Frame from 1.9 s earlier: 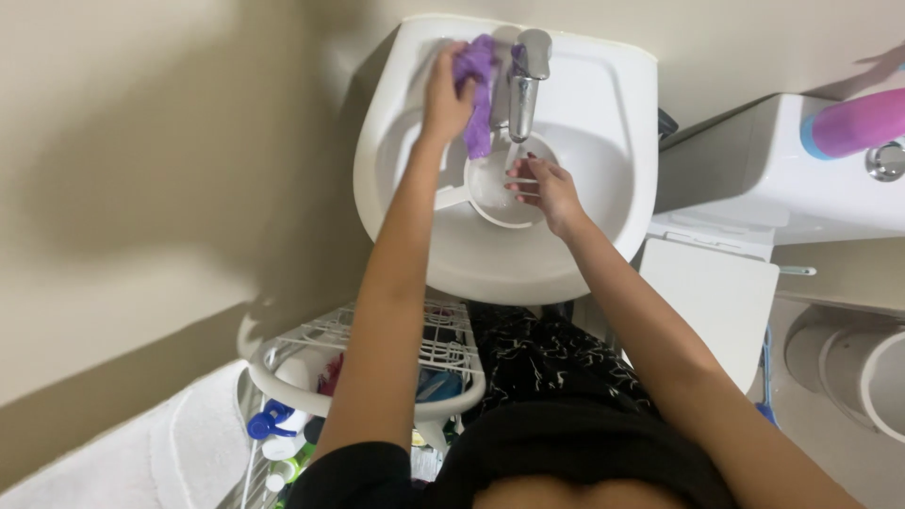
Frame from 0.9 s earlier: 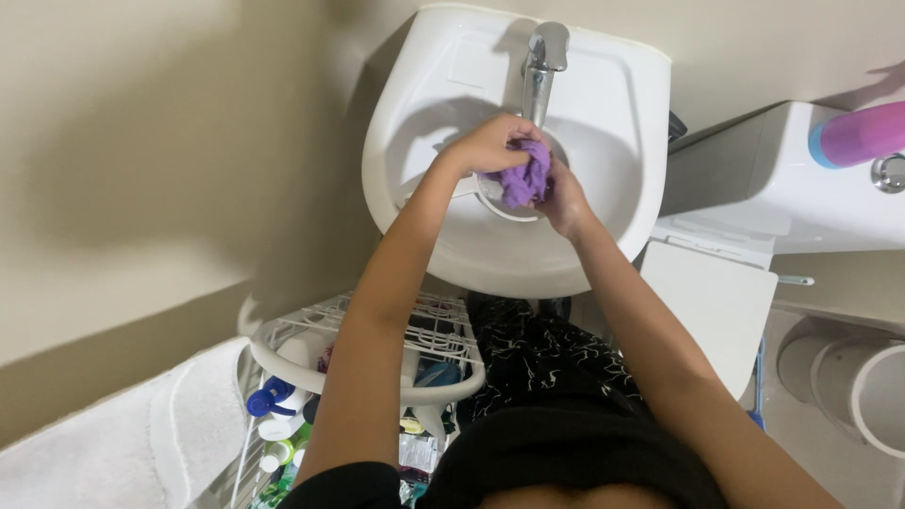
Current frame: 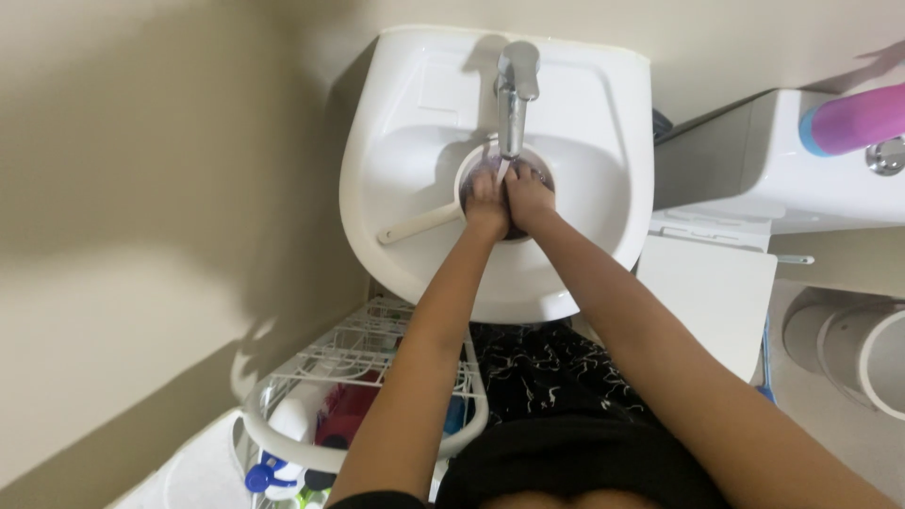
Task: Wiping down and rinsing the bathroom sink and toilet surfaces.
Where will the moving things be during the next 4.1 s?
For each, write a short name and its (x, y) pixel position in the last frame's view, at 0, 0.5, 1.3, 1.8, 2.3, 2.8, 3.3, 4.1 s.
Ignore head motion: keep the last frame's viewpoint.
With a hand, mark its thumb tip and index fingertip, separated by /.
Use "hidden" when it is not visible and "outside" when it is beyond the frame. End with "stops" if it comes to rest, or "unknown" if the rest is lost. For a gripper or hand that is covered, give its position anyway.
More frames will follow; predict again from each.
purple cleaning cloth: (506, 191) (495, 205) (502, 183) (542, 181) (552, 180) (527, 192) hidden hidden
left hand: (502, 216)/(499, 175) (482, 165)/(501, 169) (500, 215)/(493, 187) (528, 212)/(527, 175) (553, 206)/(545, 162) (492, 140)/(517, 161) (601, 236)/(575, 219) (545, 282)/(526, 261)
right hand: (510, 198)/(508, 173) (495, 210)/(492, 197) (503, 199)/(506, 186) (563, 168)/(574, 159) (585, 151)/(554, 148) (523, 168)/(530, 162) (550, 140)/(551, 172) (461, 221)/(497, 238)

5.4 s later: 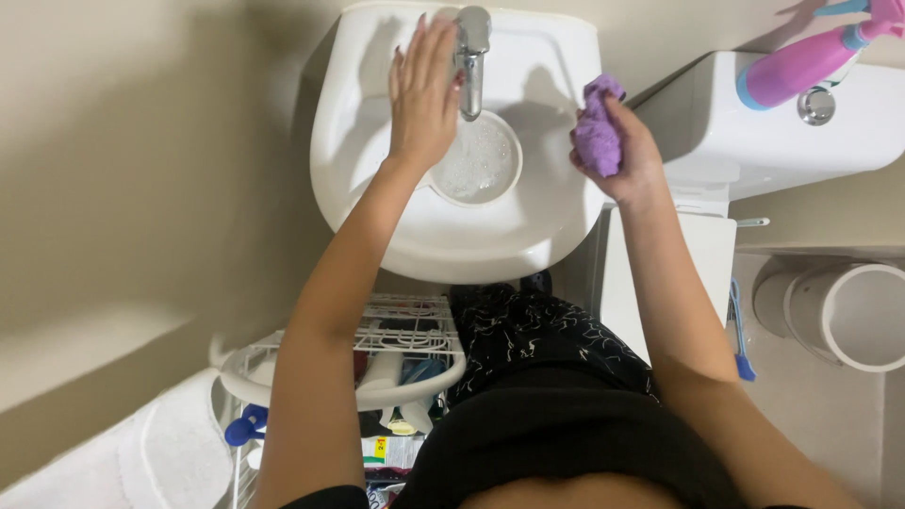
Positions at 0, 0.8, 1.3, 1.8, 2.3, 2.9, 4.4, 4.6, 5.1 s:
purple cleaning cloth: (598, 131) (510, 44) (407, 5) (473, 24) (456, 46) (460, 55) (453, 102) (463, 106) (565, 90)
left hand: (450, 82)/(449, 27) (481, 75)/(473, 28) outside outside (394, 69)/(376, 41) (388, 70)/(392, 55) (388, 74)/(395, 61) (395, 66)/(403, 54) (515, 135)/(513, 54)
right hand: (612, 98)/(591, 101) (504, 23)/(509, 19) unknown

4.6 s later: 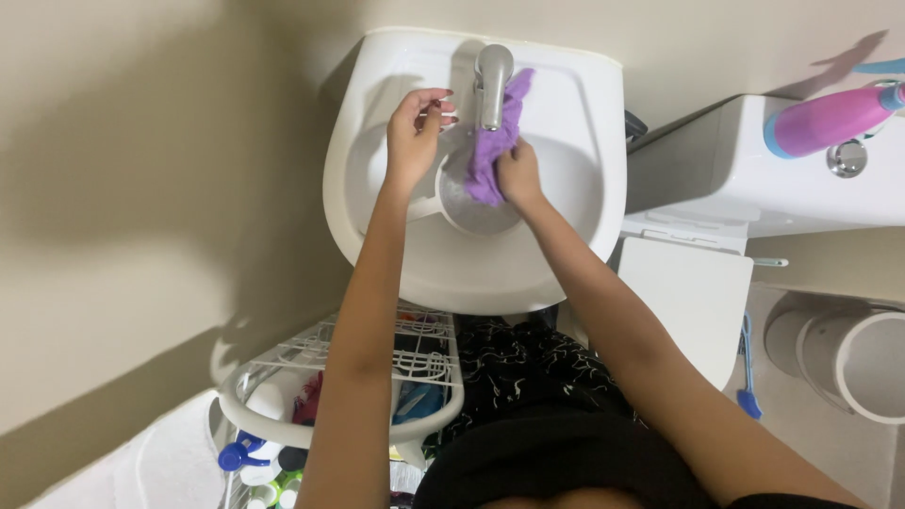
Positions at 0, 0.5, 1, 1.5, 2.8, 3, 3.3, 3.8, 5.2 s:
purple cleaning cloth: (496, 141) (609, 157) (569, 225) (610, 224) (581, 241) (606, 222) hidden hidden (658, 222)
left hand: (436, 106)/(445, 95) (553, 188)/(557, 110) (580, 219)/(581, 182) (604, 282)/(553, 175) (550, 167)/(586, 192) (563, 157)/(583, 171) (683, 279)/(665, 268) (597, 280)/(576, 259) (641, 189)/(675, 135)
right hand: (509, 146)/(501, 143) (613, 164)/(621, 149) (593, 234)/(606, 167) (624, 225)/(631, 195) (559, 264)/(596, 247) (646, 208)/(635, 220) (638, 163)/(640, 210) (501, 209)/(535, 232) (805, 176)/(726, 229)

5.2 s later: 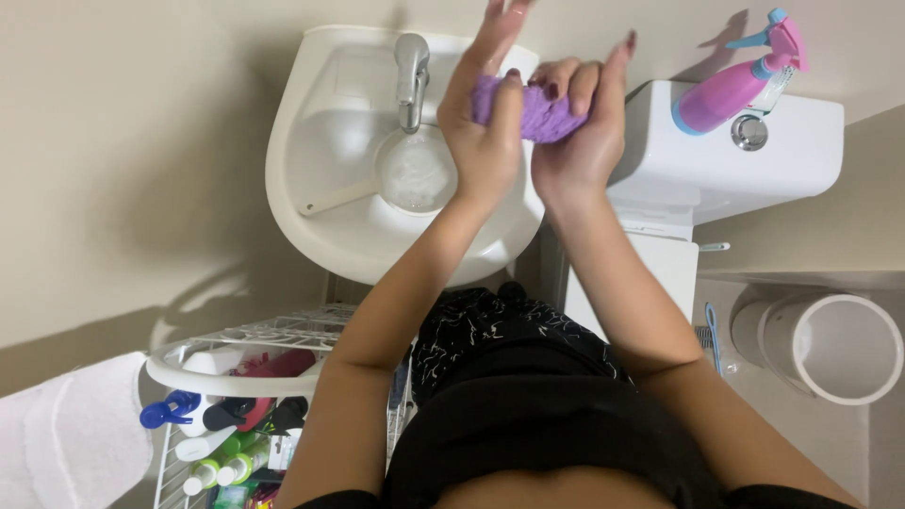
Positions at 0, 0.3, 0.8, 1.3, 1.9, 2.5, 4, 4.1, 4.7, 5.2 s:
purple cleaning cloth: (530, 110) hidden hidden hidden hidden (548, 173) (554, 124) (566, 116) (557, 160) (571, 173)
left hand: (512, 83)/(518, 26) (575, 168)/(571, 179) (534, 226)/(530, 224) (555, 223)/(563, 210) (569, 224)/(572, 213) (550, 213)/(556, 210) (498, 98)/(483, 113) (489, 94)/(479, 109) (479, 73)/(496, 87) (482, 179)/(485, 123)
right hand: (627, 53)/(584, 111) (502, 80)/(544, 114) (453, 188)/(494, 200) (459, 188)/(487, 200) (468, 183)/(495, 201) (518, 149)/(527, 167) (614, 120)/(615, 107) (635, 109)/(634, 102) (666, 128)/(643, 137) (668, 145)/(656, 145)

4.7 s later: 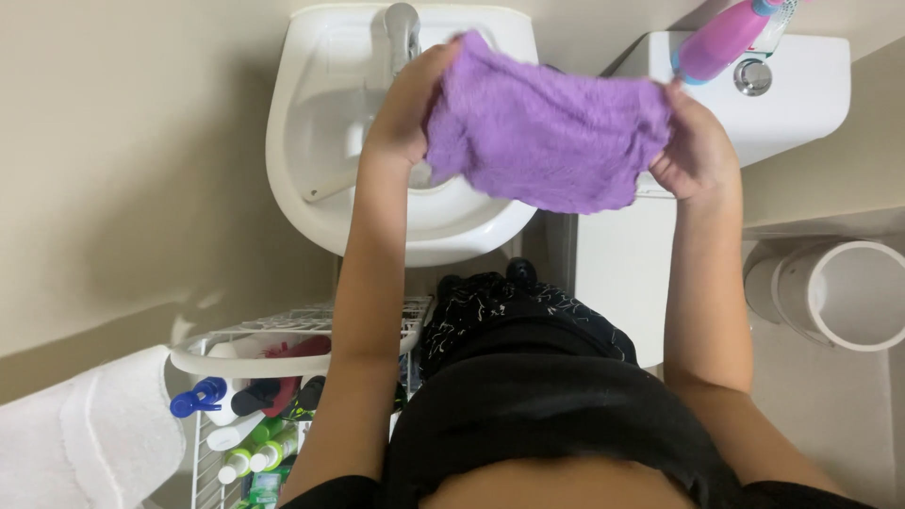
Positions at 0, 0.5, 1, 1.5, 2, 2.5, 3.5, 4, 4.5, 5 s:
purple cleaning cloth: (546, 133) (563, 145) (577, 130) (597, 144) (525, 116) (523, 129) (388, 53) (409, 50) (410, 137) (421, 154)
left hand: (456, 47)/(477, 60) (471, 159)/(470, 100) (462, 131)/(461, 86) (428, 136)/(422, 120) (496, 119)/(495, 107) (490, 130)/(462, 62) (311, 68)/(283, 49) (292, 94)/(294, 88) (295, 117)/(293, 112) (323, 100)/(329, 91)
right hand: (659, 90)/(635, 102) (662, 108)/(649, 110) (676, 123)/(680, 112) (740, 125)/(751, 125) (554, 116)/(557, 96) (567, 88)/(558, 70) (388, 80)/(400, 43) (425, 43)/(411, 41) (413, 109)/(427, 103) (429, 125)/(421, 135)

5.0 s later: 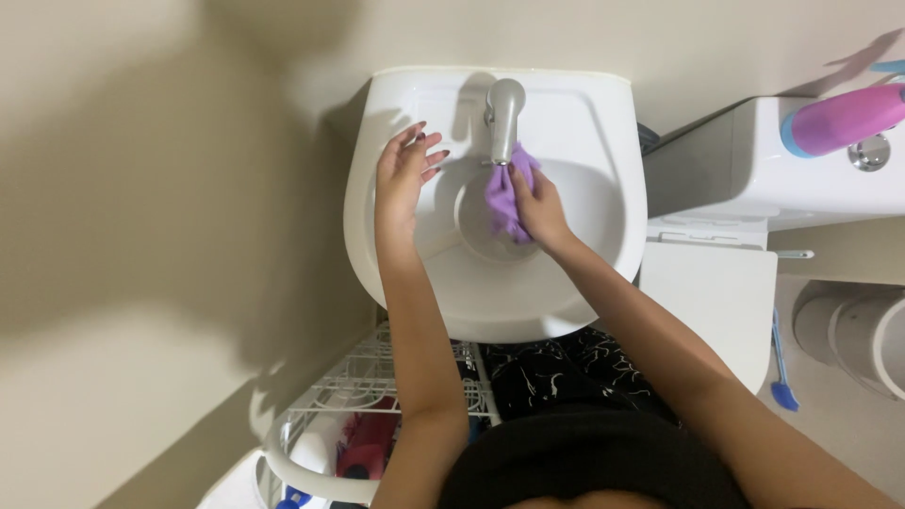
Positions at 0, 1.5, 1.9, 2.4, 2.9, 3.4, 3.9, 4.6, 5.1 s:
purple cleaning cloth: (511, 194) (577, 132) (654, 134) (561, 103) (625, 183) (630, 105) (637, 193) (606, 275) (611, 153)
chrome faucet lever: (503, 119) (499, 89) (511, 101) (514, 107) (510, 106) (509, 105) (508, 107) (503, 109) (487, 109)
left hand: (419, 139)/(420, 125) (478, 109)/(470, 103) (534, 139)/(509, 162) (531, 147)/(510, 163) (521, 148)/(509, 156) (521, 149)/(507, 151) (519, 152)/(506, 149) (518, 146)/(507, 157) (433, 158)/(451, 159)
right hand: (526, 166)/(510, 171) (608, 119)/(593, 136) (673, 132)/(655, 135) (540, 132)/(546, 89) (604, 202)/(641, 166) (625, 113)/(645, 111) (612, 212)/(660, 193) (581, 287)/(630, 268) (595, 185)/(636, 144)

